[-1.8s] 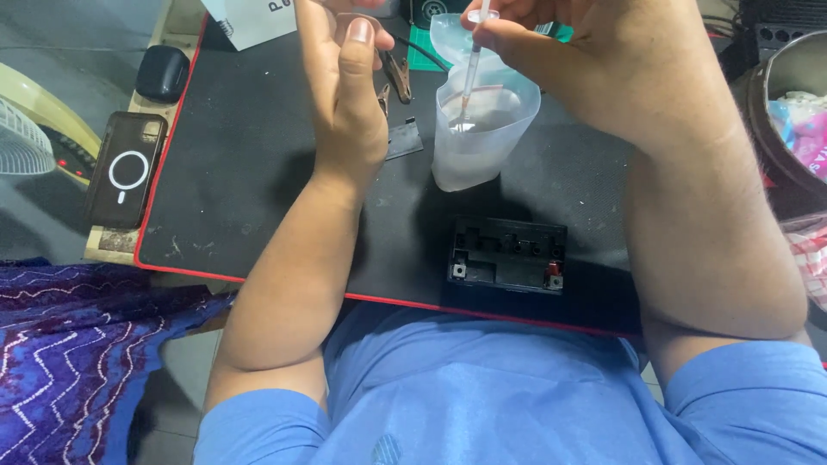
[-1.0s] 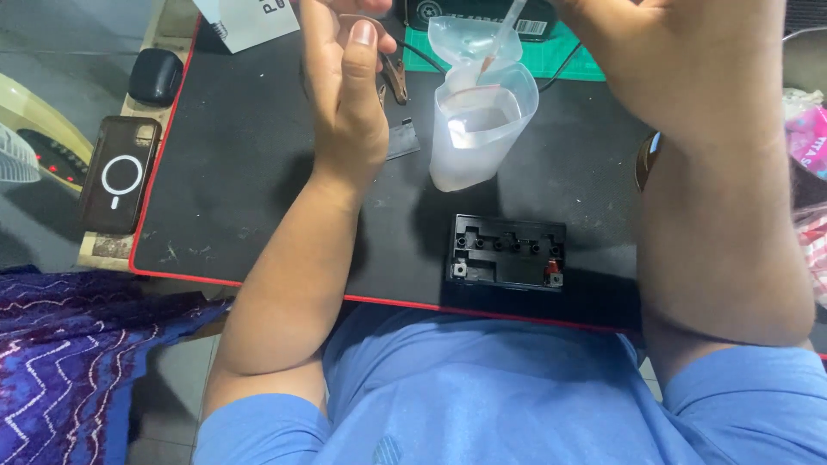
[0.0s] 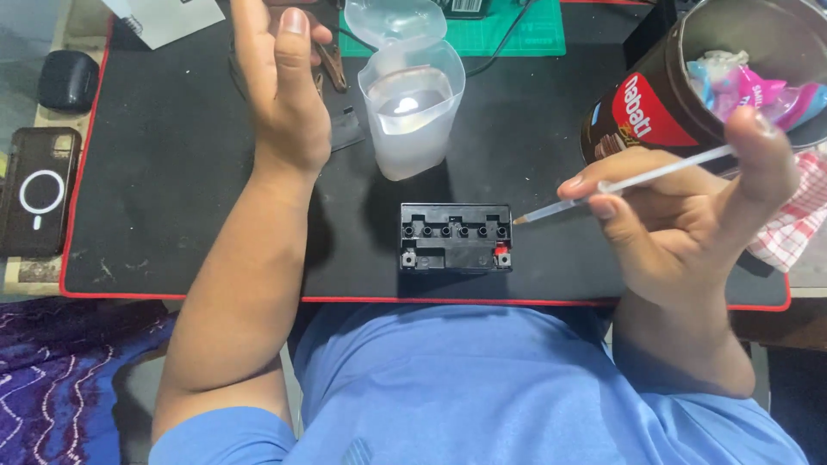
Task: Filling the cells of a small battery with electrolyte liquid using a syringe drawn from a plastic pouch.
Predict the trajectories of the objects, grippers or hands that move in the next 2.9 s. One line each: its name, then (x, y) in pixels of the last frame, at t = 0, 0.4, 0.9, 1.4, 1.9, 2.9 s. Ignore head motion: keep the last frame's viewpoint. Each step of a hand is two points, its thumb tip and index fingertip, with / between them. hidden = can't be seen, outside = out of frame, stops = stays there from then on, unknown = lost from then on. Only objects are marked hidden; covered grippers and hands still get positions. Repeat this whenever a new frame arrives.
clear plastic syringe: (579, 200) (552, 207) (547, 209) (545, 211) stops
left hand: (293, 19)/outside (300, 22)/outside (303, 24)/outside (300, 24)/(317, 8) (299, 22)/outside (308, 21)/(321, 2)
right hand: (595, 193)/(743, 122) (564, 207)/(658, 154) (557, 212)/(643, 167) (561, 210)/(626, 164) (564, 210)/(603, 171) (561, 207)/(572, 197)

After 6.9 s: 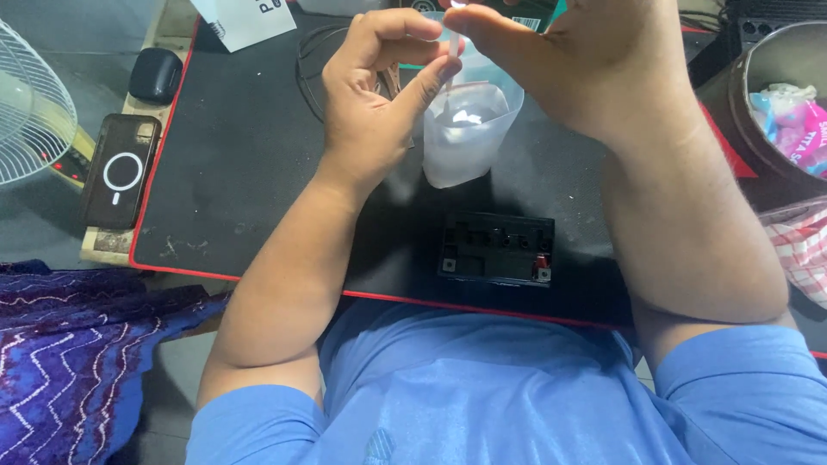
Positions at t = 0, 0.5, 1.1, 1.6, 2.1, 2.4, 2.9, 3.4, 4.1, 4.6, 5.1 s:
clear plastic syringe: (452, 54) (463, 46) (461, 45) (461, 50) (461, 58) (462, 57) (462, 56) (464, 53) hidden hidden (547, 27)
left hand: (454, 65)/(434, 33) (464, 70)/(440, 43) (461, 66)/(436, 33) (459, 66)/(446, 24) (414, 42)/(421, 16) (360, 19)/(389, 15) (360, 21)/(392, 8) (367, 23)/(393, 12) (368, 24)/(393, 8) stops

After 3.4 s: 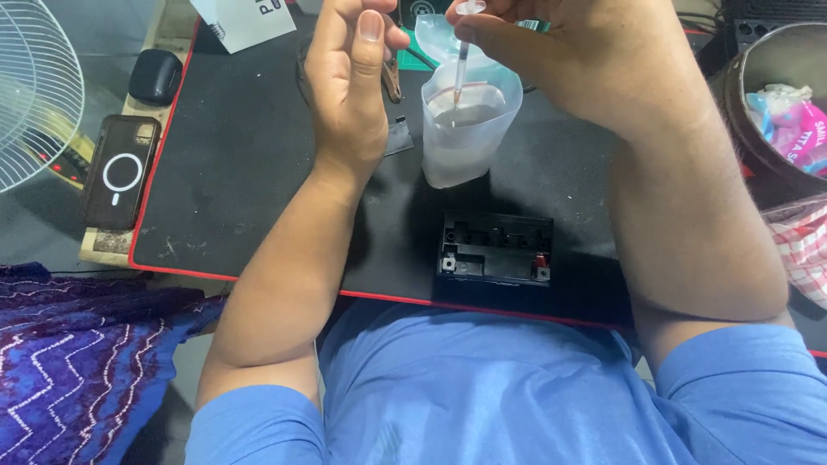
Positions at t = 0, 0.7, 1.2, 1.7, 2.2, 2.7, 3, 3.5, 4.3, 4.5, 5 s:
clear plastic syringe: (463, 54) hidden hidden (544, 28) (629, 205) (609, 219) (595, 225) (590, 226) stops
left hand: (367, 24)/(392, 13) (368, 25)/(392, 9) (367, 21)/(392, 8) (373, 23)/(398, 7) (378, 21)/(399, 25) (382, 20)/(399, 31) (374, 20)/(396, 22) (381, 22)/(401, 33) (382, 23)/(401, 13) stops

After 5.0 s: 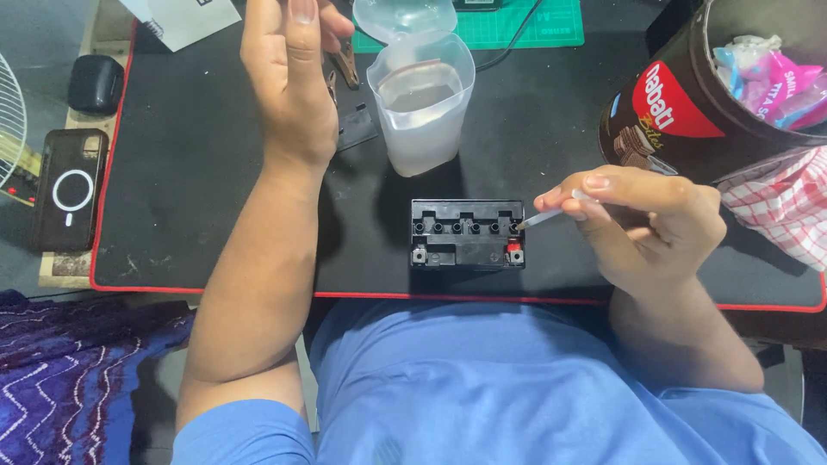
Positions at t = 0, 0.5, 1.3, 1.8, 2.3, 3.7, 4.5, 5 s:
clear plastic syringe: (554, 212) (560, 210) (611, 196) (699, 155) (421, 5) (388, 33) (394, 36) (403, 18)
left hand: (300, 3)/outside (307, 5)/outside (310, 6)/outside (334, 17)/(356, 11) (342, 34)/(355, 30) (387, 48)/(378, 19) (392, 48)/(390, 22) (399, 52)/(395, 27)
right hand: (568, 197)/(594, 190) (573, 196)/(601, 190) (671, 187)/(724, 178) (771, 165)/(767, 122) outside outside unknown

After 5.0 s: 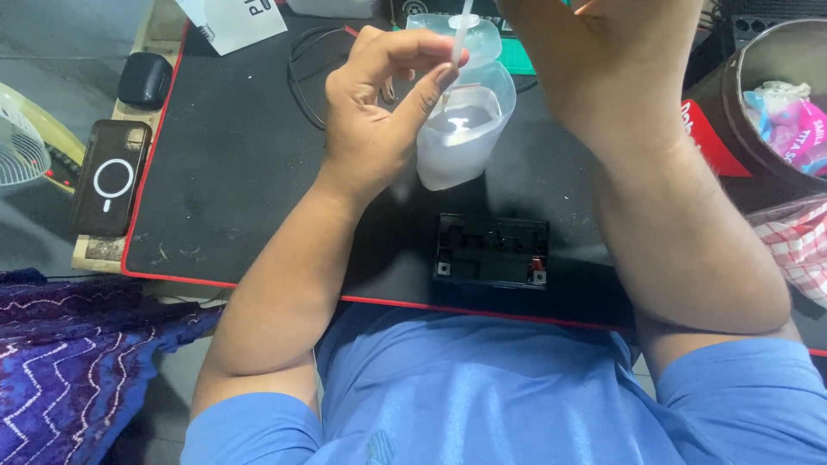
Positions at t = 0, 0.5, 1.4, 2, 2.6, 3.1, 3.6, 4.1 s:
clear plastic syringe: (459, 44) (452, 47) (457, 55) (455, 55) (454, 54) (514, 101) (579, 153) (649, 209)
left hand: (451, 74)/(450, 51) (448, 72)/(440, 42) (336, 34)/(374, 16) (335, 33)/(376, 15) (338, 32)/(379, 15) (350, 33)/(384, 17) (398, 62)/(412, 26) (416, 63)/(424, 32)

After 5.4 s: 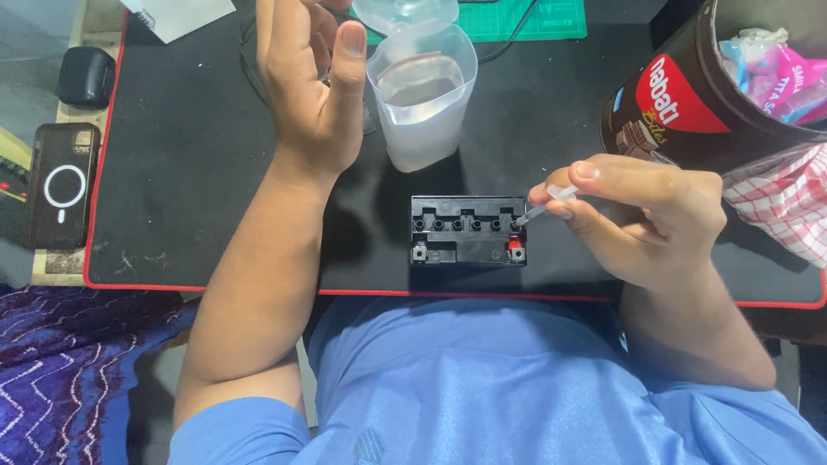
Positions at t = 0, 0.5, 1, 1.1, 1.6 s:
right hand: (555, 205)/(581, 181) (552, 203)/(553, 196) (552, 200)/(561, 189) (550, 202)/(554, 193) (542, 206)/(549, 197)

